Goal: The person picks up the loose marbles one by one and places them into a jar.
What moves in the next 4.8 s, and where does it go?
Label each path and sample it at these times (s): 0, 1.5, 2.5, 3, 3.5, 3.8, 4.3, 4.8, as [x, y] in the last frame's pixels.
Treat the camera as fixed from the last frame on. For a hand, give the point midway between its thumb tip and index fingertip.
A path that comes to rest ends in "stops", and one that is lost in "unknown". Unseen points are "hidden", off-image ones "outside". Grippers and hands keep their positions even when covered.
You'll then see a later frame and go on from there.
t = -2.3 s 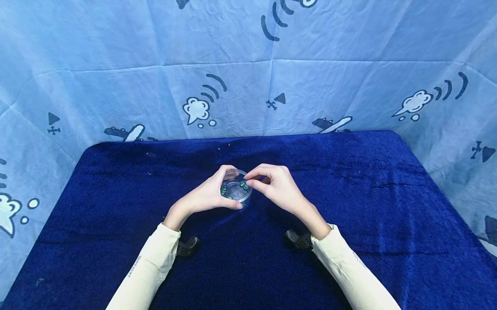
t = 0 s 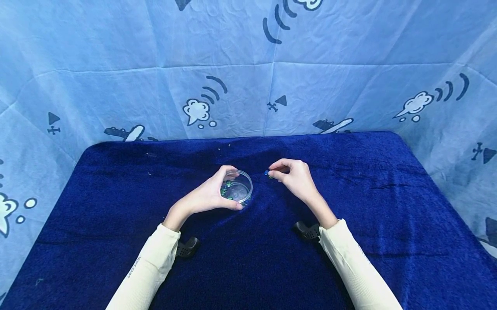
right hand: [279, 171] [276, 183] [266, 176] [261, 179] stops

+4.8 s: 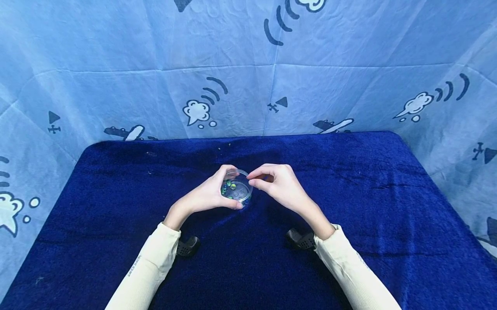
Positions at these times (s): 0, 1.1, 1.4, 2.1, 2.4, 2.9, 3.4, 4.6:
blue glass marble: [266, 173] [266, 173] [266, 173] [266, 173] [266, 173] [266, 176] [267, 183] [254, 176]
right hand: [259, 180] [262, 176] [268, 173] [276, 168] [275, 171] [275, 180] [277, 184] [264, 176]

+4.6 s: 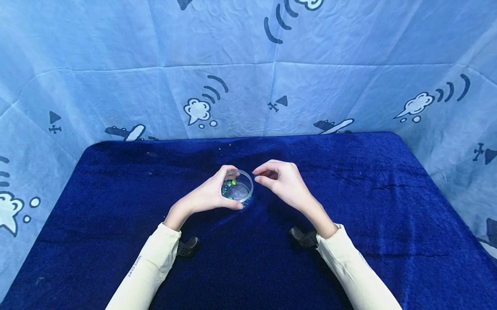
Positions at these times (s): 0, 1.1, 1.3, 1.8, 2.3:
blue glass marble: [254, 177] [251, 180] [251, 180] [242, 195] [242, 195]

